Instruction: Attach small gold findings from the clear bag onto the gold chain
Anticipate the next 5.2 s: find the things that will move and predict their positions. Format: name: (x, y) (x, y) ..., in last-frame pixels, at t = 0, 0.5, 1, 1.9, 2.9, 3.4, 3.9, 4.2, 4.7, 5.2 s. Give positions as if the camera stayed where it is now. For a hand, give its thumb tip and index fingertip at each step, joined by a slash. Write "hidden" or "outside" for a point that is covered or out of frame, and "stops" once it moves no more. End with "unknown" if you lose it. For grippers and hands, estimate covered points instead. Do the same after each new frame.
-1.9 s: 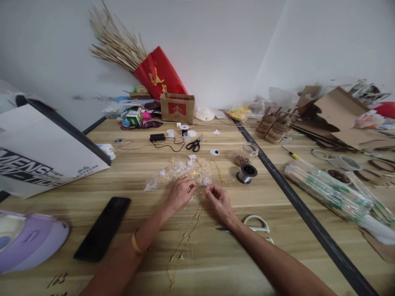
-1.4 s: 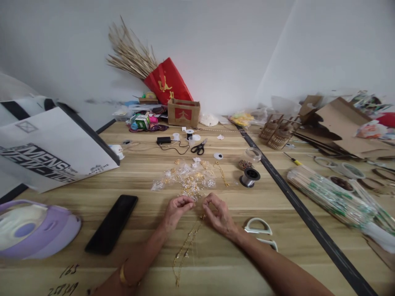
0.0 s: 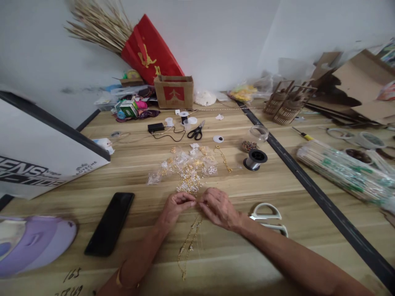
left hand: (197, 203)/(195, 200) (197, 204)/(195, 201) (197, 204)/(195, 202) (198, 207)/(195, 203) (197, 203)/(195, 203) (197, 201)/(195, 201) (196, 201)/(198, 200) (153, 199)/(161, 192) (158, 291)/(144, 259) (188, 221)/(189, 196)
right hand: (202, 204)/(200, 205) (202, 204)/(199, 204) (202, 204)/(200, 206) (199, 206)/(198, 209) (199, 205)/(197, 205) (198, 207)/(197, 205) (201, 203)/(199, 203) (203, 204)/(202, 204) (204, 202)/(203, 202) (205, 195)/(204, 197)

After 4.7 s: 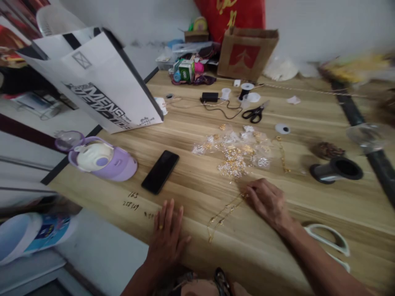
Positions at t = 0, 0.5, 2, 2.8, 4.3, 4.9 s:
gold chain: (224, 214) (225, 214) (226, 215) (231, 218) (229, 215) (228, 215)
left hand: (188, 236)/(183, 210) (225, 199)/(232, 177) (225, 178)/(222, 182) (248, 181)/(244, 180) (244, 186)/(242, 183) (245, 186)/(242, 183)
right hand: (249, 190)/(247, 189) (256, 184)/(252, 186) (255, 183)/(252, 183) (263, 186)/(259, 188) (253, 189)/(250, 189) (252, 189)/(248, 190)

